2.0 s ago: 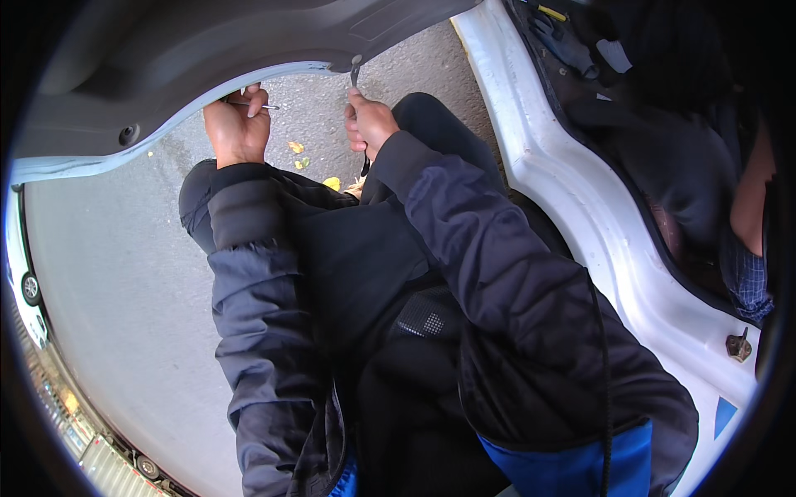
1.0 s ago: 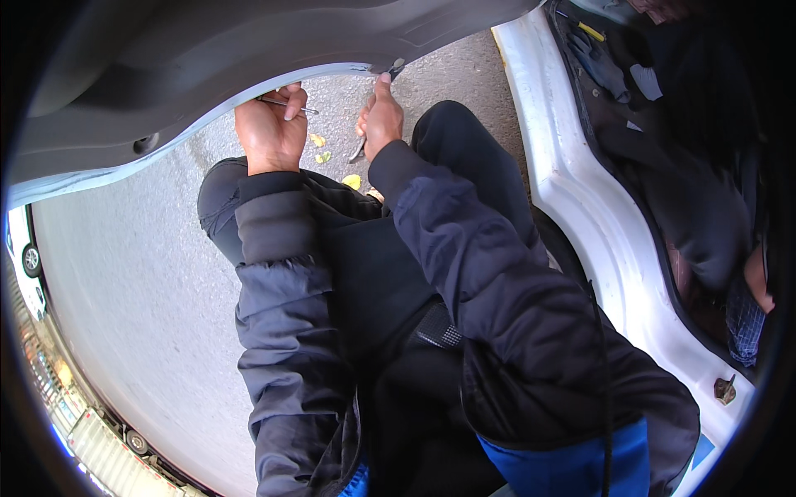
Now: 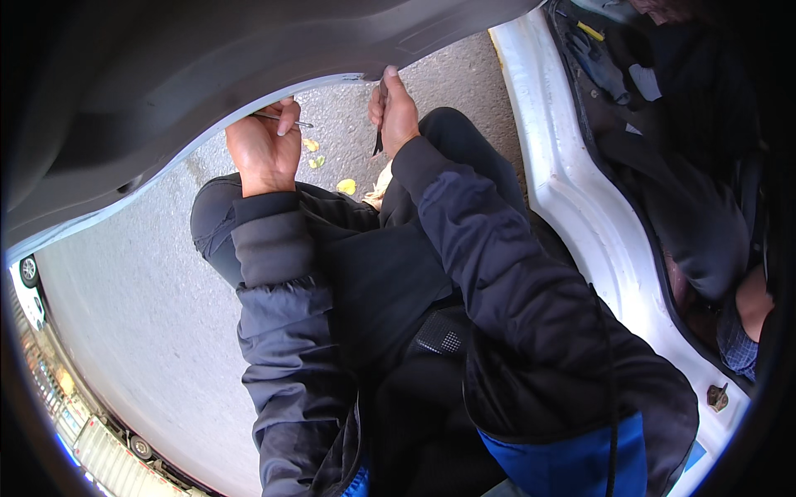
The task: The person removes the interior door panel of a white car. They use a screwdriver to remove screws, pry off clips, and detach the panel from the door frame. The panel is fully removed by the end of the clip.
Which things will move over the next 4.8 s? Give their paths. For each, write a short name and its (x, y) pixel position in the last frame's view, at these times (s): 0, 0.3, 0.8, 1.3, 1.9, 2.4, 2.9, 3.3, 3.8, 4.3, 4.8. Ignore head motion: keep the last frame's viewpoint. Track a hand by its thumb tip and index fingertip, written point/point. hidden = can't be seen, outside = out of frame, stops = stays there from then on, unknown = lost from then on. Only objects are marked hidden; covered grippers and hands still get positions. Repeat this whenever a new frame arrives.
metal forked pry tool: (381, 112) (374, 118) (379, 118) (415, 106) (460, 186) (539, 145) (605, 93) (530, 123) (521, 78) (512, 56) (541, 17)
black-handled screwdriver: (276, 118) (276, 119) (294, 133) (350, 112) (419, 105) (479, 106) (465, 137) (402, 160) (241, 197) (243, 167) (245, 166)
car door with grey interior panel: (211, 56) (205, 56) outside outside outside outside outside outside outside outside outside
left hand: (234, 84)/(260, 72) (236, 84)/(261, 73) (283, 96)/(294, 86) (365, 79)/(378, 79) (444, 120)/(440, 106) (511, 103)/(503, 88) (481, 89)/(484, 114) (396, 116)/(405, 120) (206, 135)/(216, 123) (212, 122)/(208, 115) (221, 120)/(216, 113)
right hand: (390, 69)/(380, 96) (400, 67)/(380, 88) (410, 69)/(385, 95) (441, 78)/(413, 116) (439, 99)/(439, 161) (528, 115)/(500, 100) (583, 65)/(584, 72) (520, 82)/(517, 86) (524, 62)/(502, 68) (515, 40)/(509, 42) (545, 23)/(542, 18)

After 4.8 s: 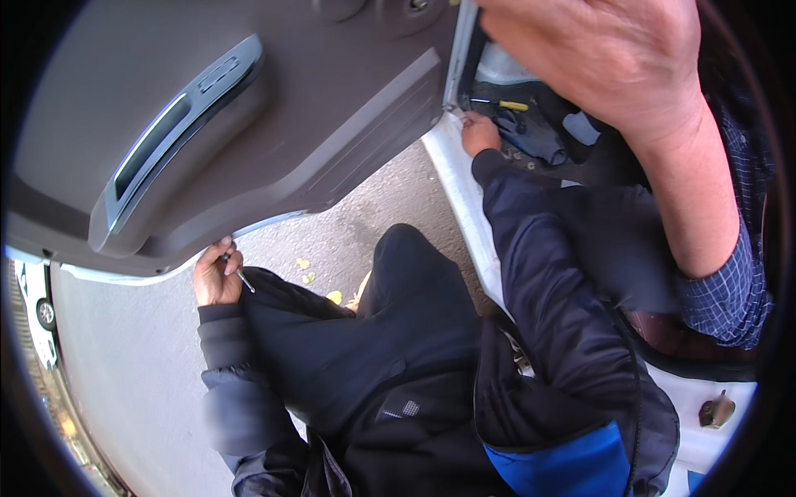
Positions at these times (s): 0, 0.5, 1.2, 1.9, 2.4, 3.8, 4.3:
metal forked pry tool: (461, 116) (467, 101) (470, 106) (455, 107) (468, 79) (471, 47) (471, 39)
car door with grey interior panel: (243, 130) (230, 160) (231, 169) (238, 166) (243, 152) (237, 125) (235, 129)
right hand: (465, 120)/(464, 116) (466, 100)/(467, 97) (466, 104)/(467, 103) (451, 109)/(452, 105) (465, 78)/(464, 79) (469, 49)/(476, 52) (465, 43)/(469, 40)

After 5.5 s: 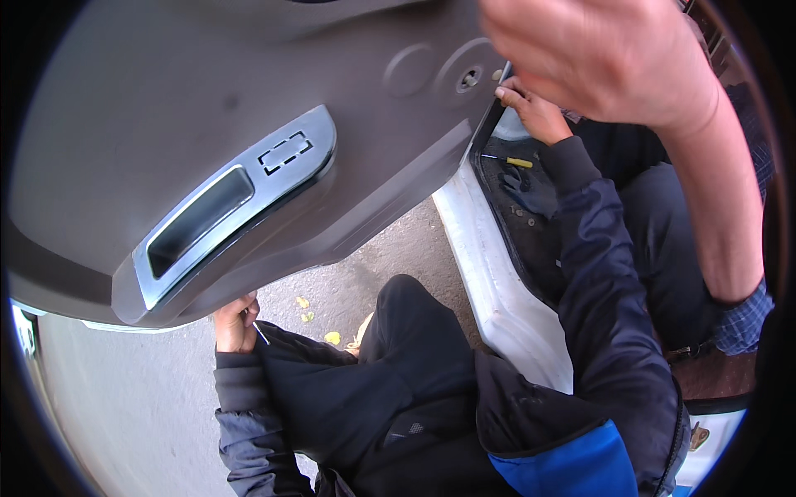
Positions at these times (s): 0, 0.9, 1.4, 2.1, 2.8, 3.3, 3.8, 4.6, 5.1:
metal forked pry tool: (512, 89) (510, 98) (517, 107) (506, 101) (522, 79) (522, 80) (527, 96) (530, 186) (484, 198)
car door with grey interior panel: (261, 155) (254, 120) (247, 112) (261, 132) (250, 118) (250, 124) (253, 129) (262, 138) (260, 175)
right hand: (501, 91)/(503, 89) (509, 101)/(519, 102) (516, 111)/(527, 117) (499, 103)/(501, 111) (513, 80)/(526, 75) (513, 82)/(528, 79) (520, 95)/(536, 94) (534, 148)/(526, 148) (469, 209)/(472, 202)

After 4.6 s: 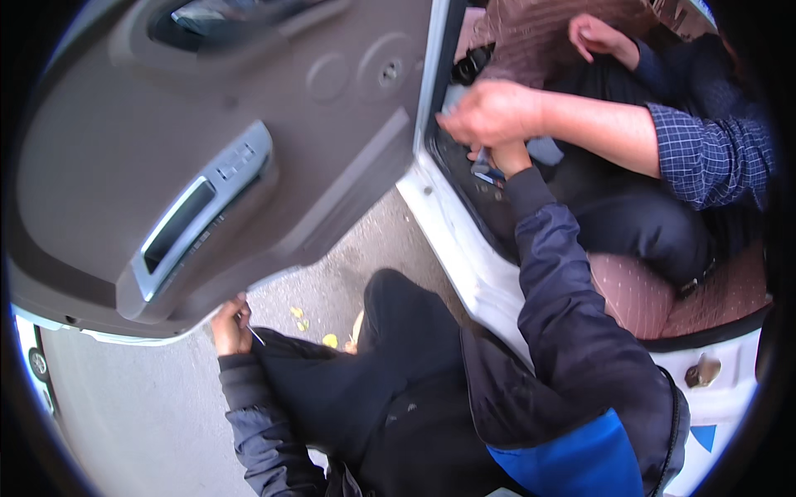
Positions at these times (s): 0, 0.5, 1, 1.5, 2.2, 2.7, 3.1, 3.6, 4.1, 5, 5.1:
metal forked pry tool: (483, 158) (447, 180) (421, 230) (383, 238) (384, 248) (373, 266) (383, 243) (486, 180) (423, 213) (406, 190) (405, 193)
car door with grey interior panel: (230, 162) (233, 195) (223, 203) (232, 206) (228, 216) (224, 216) (244, 202) (235, 188) (231, 186) (234, 192) (233, 194)
left hand: (239, 295)/(238, 298) (235, 297)/(234, 294) (233, 301)/(231, 303) (227, 305)/(226, 306) (220, 318)/(219, 312) (219, 321)/(214, 315) (220, 316)/(218, 309) (229, 296)/(228, 297) stops
right hand: (478, 122)/(472, 123) (434, 193)/(436, 187) (412, 236)/(412, 237) (392, 240)/(391, 242) (389, 252)/(389, 251) (387, 267)/(384, 265) (382, 256)/(382, 256) (469, 186)/(485, 174) (422, 201)/(411, 203) (409, 190)/(402, 188) (406, 191)/(399, 188)

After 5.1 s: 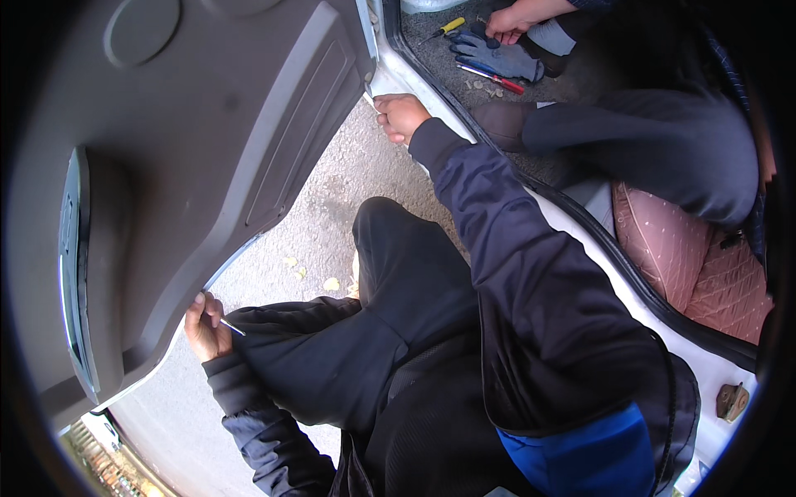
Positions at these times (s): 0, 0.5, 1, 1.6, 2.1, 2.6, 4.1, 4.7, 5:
metal forked pry tool: (377, 107) (390, 100) (394, 51) (388, 50) (389, 44) (385, 46) (374, 22) (377, 49) (378, 49)
car door with grey interior panel: (168, 180) (170, 175) (168, 173) (172, 170) (172, 169) (171, 164) (172, 158) (170, 169) (172, 173)
right hand: (377, 105)/(369, 103) (390, 106)/(391, 101) (409, 51)/(398, 45) (403, 46)/(389, 41) (401, 45)/(392, 37) (397, 46)/(390, 41) (382, 18)/(378, 19) (380, 49)/(378, 45) (378, 51)/(380, 48)

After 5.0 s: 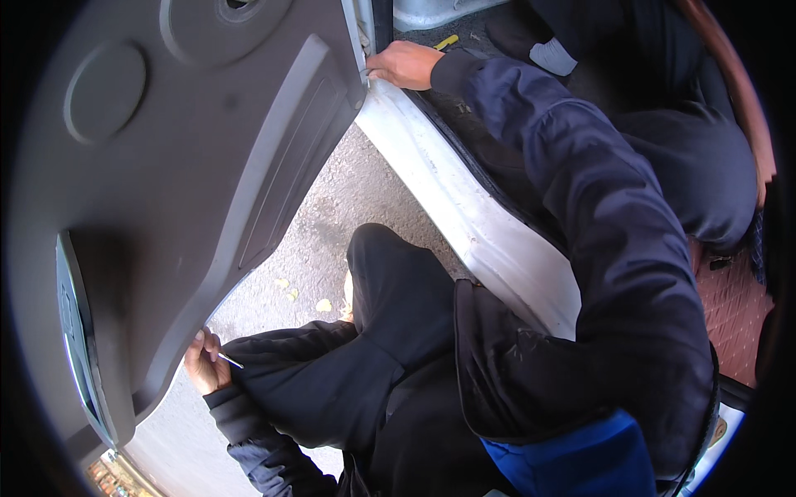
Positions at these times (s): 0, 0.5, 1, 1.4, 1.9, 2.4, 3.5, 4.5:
metal forked pry tool: (368, 73) (375, 81) (372, 74) (380, 70) (378, 76) (381, 84) (380, 86) (386, 71)
right hand: (367, 76)/(370, 71) (375, 86)/(379, 84) (374, 78)/(376, 72) (385, 68)/(384, 65) (389, 77)/(392, 75) (389, 85)/(397, 83) (388, 87)/(392, 85) (390, 68)/(397, 59)

